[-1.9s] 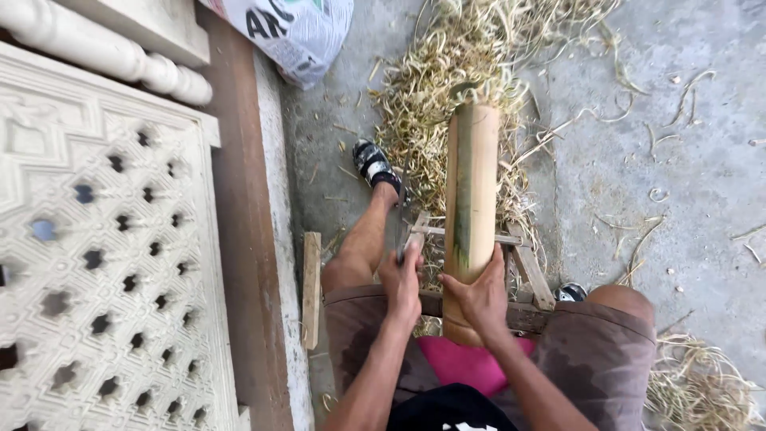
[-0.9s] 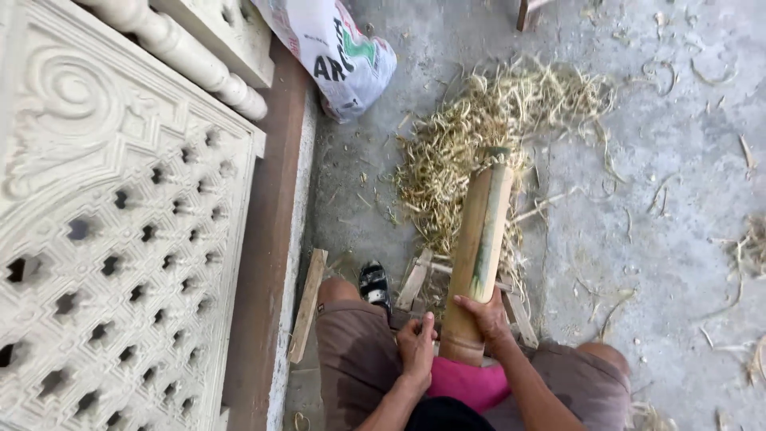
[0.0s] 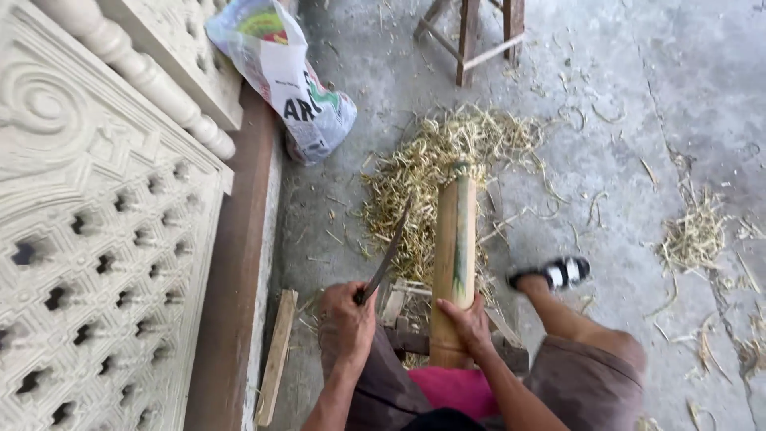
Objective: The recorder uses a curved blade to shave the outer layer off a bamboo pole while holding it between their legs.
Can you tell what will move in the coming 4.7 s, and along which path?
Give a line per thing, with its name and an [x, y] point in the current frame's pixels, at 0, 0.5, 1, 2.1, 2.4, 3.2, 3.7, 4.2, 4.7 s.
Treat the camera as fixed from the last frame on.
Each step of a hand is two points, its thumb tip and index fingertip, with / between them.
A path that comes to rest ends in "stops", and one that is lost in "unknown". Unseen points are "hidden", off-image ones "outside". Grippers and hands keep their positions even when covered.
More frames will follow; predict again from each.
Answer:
bamboo pole: [455, 266] [436, 272] [430, 264] stops
curved blade: [388, 256] [438, 277] [437, 350] [430, 252] [427, 207] [424, 323] [424, 241] [424, 188] [429, 331]
left hand: [375, 286]/[370, 300] [404, 280]/[391, 292] [414, 325]/[401, 331] [405, 222]/[398, 231] [406, 180]/[397, 190] [398, 293]/[391, 302] [402, 218]/[392, 229] [402, 174]/[397, 185] [402, 300]/[396, 308]
right hand: [440, 303]/[472, 295] [436, 314]/[452, 309] [491, 323]/[478, 338] [481, 228]/[471, 244] [481, 185]/[470, 202] [477, 297]/[468, 317] [474, 211]/[466, 229] [477, 171]/[468, 186] [481, 309]/[472, 328]

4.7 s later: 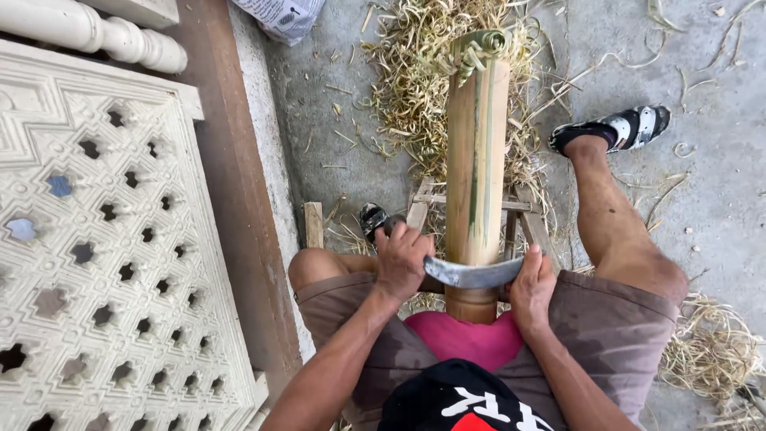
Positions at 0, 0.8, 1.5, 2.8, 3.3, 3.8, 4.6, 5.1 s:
curved blade: [466, 277] [474, 113] [473, 282] [480, 130] [473, 271] [478, 129] [476, 277] [476, 196]
left hand: [433, 245]/[426, 254] [444, 71]/[431, 87] [446, 244]/[434, 253] [440, 93]/[436, 106] [446, 227]/[437, 233] [451, 86]/[438, 103] [451, 235]/[444, 239] [450, 155]/[438, 168]
right hand: [536, 248]/[521, 266] [564, 71]/[542, 94] [545, 249]/[528, 269] [562, 86]/[541, 112] [544, 239]/[524, 261] [565, 93]/[541, 118] [542, 246]/[522, 264] [554, 166]/[529, 188]

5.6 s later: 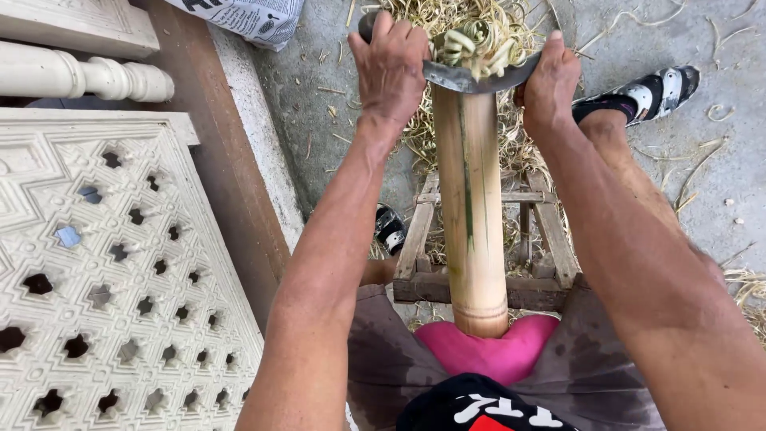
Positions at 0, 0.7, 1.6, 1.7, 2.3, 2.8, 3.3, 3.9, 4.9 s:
curved blade: [467, 81] [481, 277] [476, 194] [482, 260] [476, 283] [464, 117] [475, 262] [465, 182] [477, 294]
left hand: [425, 44]/[418, 61] [451, 243]/[444, 248] [439, 171]/[436, 183] [449, 228]/[442, 238] [435, 243]/[426, 258] [421, 78]/[415, 98] [435, 229]/[429, 240] [428, 153]/[420, 169] [438, 259]/[429, 270]
right hand: [561, 34]/[539, 63] [556, 238]/[535, 255] [564, 145]/[544, 167] [567, 209]/[548, 228] [555, 244]/[545, 265] [559, 49]/[541, 79] [552, 211]/[542, 231] [549, 118]/[535, 144] [543, 256]/[532, 277]

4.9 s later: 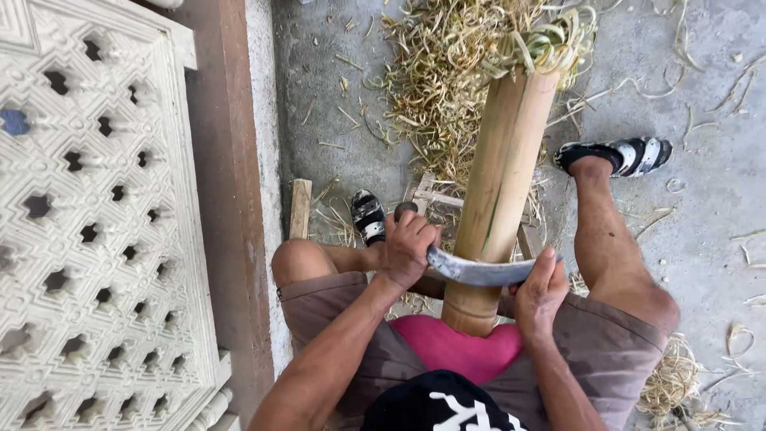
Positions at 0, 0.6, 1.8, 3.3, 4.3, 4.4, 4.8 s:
bamboo pole: [498, 186] [498, 186] [498, 186] [498, 186] [509, 187] [508, 195] [515, 208]
curved blade: [476, 274] [519, 109] [504, 192] [543, 82] [425, 116] [409, 141] [357, 197]
left hand: [445, 233]/[433, 242] [488, 66]/[474, 79] [475, 152]/[461, 161] [504, 39]/[493, 48] [444, 133]/[439, 137] [429, 178]/[426, 187] [337, 243]/[322, 249]
right hand: [551, 249]/[531, 268] [633, 62]/[606, 91] [606, 153]/[578, 171] [658, 34]/[623, 67] [576, 52]/[588, 59] [581, 50]/[581, 65] [621, 49]/[614, 79]

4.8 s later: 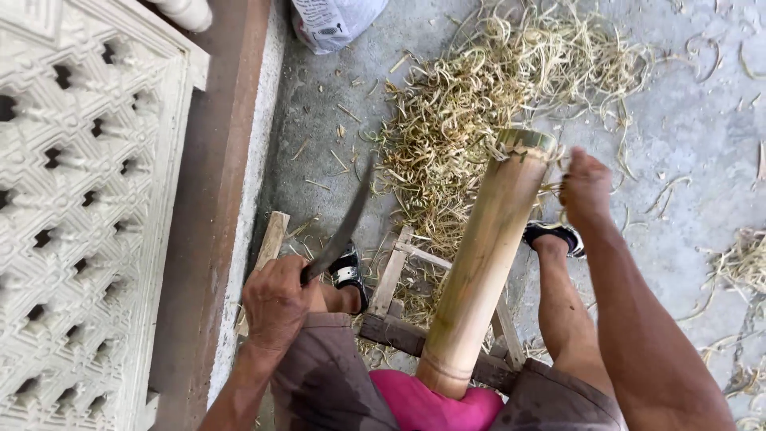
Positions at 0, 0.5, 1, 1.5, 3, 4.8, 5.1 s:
bamboo pole: [485, 263] [489, 263] [499, 259] [502, 264] [500, 261] [454, 319] [458, 332]
right hand: [584, 146]/[577, 168] [486, 180]/[498, 138] [520, 100]/[543, 130] [577, 138]/[555, 157] [513, 160]/[591, 128] [440, 322]/[489, 308] [444, 339]/[491, 325]

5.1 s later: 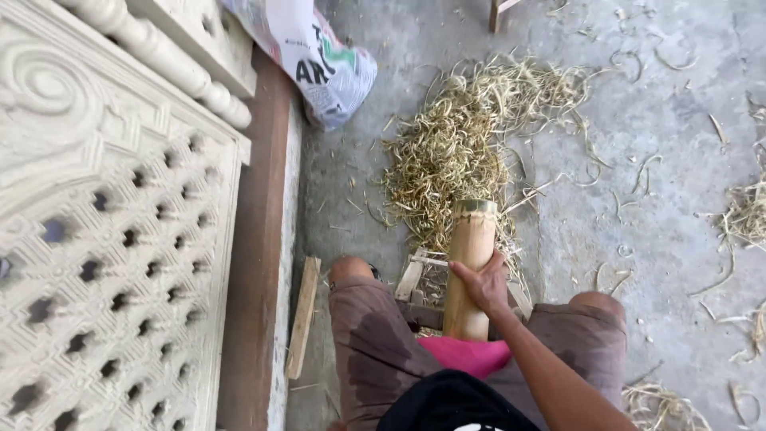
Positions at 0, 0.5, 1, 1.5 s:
bamboo pole: [470, 275] [480, 270] [481, 264] [470, 263]
curved blade: hidden [396, 248] [417, 246] [395, 245]
left hand: [343, 395]/[341, 410] [382, 290]/[373, 287] [394, 279]/[387, 273] [376, 275]/[368, 272]
right hand: [453, 263]/[492, 252] [459, 298]/[499, 285] [460, 310]/[499, 291] [465, 306]/[486, 289]

